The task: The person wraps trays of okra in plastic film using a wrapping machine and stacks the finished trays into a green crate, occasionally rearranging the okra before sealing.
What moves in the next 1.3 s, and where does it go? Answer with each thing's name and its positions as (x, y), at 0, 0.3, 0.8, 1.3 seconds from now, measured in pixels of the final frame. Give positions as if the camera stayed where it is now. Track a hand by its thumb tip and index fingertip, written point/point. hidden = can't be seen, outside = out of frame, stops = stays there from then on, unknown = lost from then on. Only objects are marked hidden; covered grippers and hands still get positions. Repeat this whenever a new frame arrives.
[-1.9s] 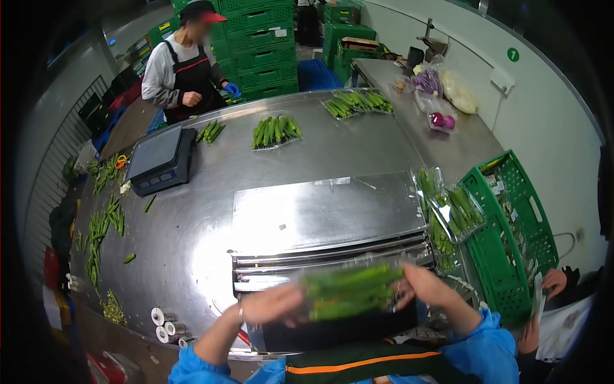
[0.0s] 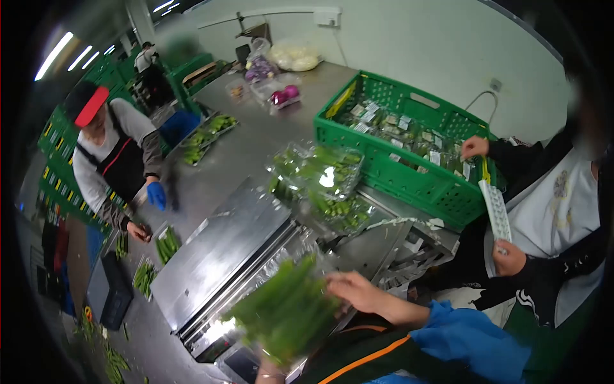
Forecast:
film-wrapped clear tray of okra: (285, 309) (345, 138) (313, 160) (274, 120)
left hand: (289, 330)/(287, 317) (212, 298)/(214, 293) (138, 315)/(133, 311) (177, 166)/(166, 142)
right hand: (332, 287)/(319, 282) (381, 148)/(367, 156) (341, 151)/(334, 157) (326, 70)/(316, 81)

